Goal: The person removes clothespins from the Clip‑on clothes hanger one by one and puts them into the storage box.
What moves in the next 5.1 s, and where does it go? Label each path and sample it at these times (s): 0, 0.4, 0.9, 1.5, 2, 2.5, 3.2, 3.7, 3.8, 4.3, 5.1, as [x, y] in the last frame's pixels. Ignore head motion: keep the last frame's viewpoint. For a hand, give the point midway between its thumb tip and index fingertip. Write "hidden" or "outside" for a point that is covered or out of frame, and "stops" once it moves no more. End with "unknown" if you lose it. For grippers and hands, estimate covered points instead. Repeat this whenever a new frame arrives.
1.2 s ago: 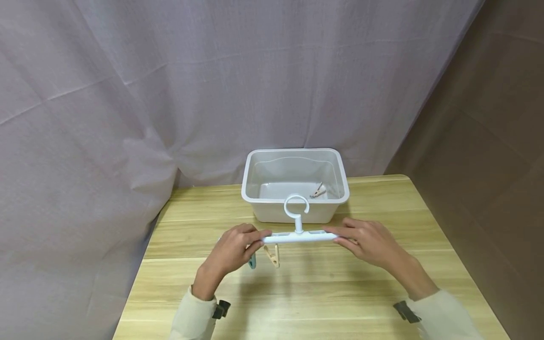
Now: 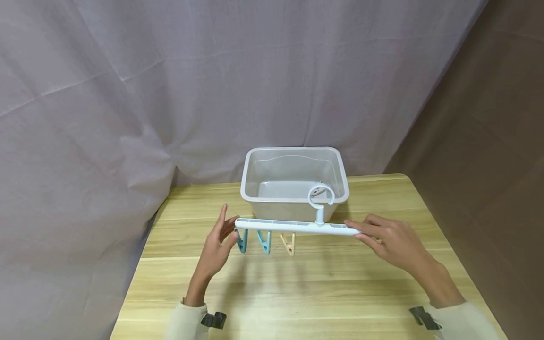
dark teal clothespin: [242, 243] [244, 239] [245, 241] [242, 240] [238, 242] [241, 234] [242, 225] [241, 226] [240, 227] [234, 212] [252, 183]
light blue clothespin: [265, 244] [268, 240] [269, 240] [268, 240] [267, 242] [266, 237] [270, 238] stops
pale yellow clothespin: [289, 246] [291, 243] [291, 242] [291, 242] [291, 243] [289, 239] [294, 241] [297, 238] stops
left hand: [242, 217] [245, 217] [252, 224] [255, 226] [253, 230] [256, 226] [255, 225] [253, 228] [252, 229] [246, 213] [267, 184]

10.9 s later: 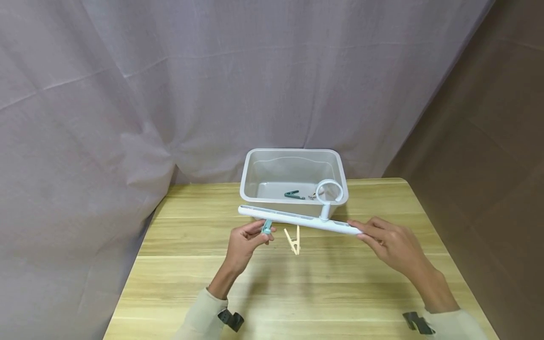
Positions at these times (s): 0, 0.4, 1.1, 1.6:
light blue clothespin: [267, 228] [263, 228] [254, 201] [248, 189]
left hand: [280, 227] [275, 229] [261, 210] [261, 191]

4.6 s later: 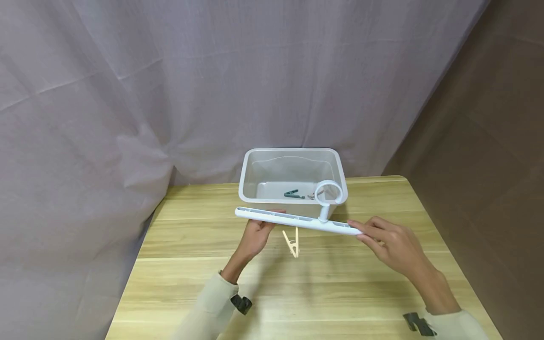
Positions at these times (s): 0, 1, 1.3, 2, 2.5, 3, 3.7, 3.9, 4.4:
pale yellow clothespin: [292, 245] [293, 244] [291, 244] [288, 239] [291, 232] [294, 230] [287, 233] [278, 231] [259, 196]
left hand: [290, 213] [303, 228] [303, 230] [301, 233] [306, 232] [307, 229] [298, 235] [290, 232] [271, 200]

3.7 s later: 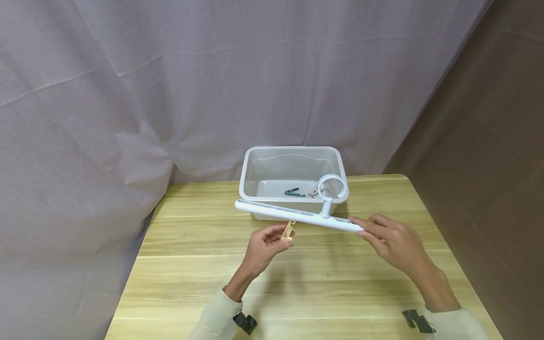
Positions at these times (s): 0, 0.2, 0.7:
pale yellow clothespin: [288, 231] [279, 230] [260, 195]
left hand: [299, 234] [291, 230] [272, 198]

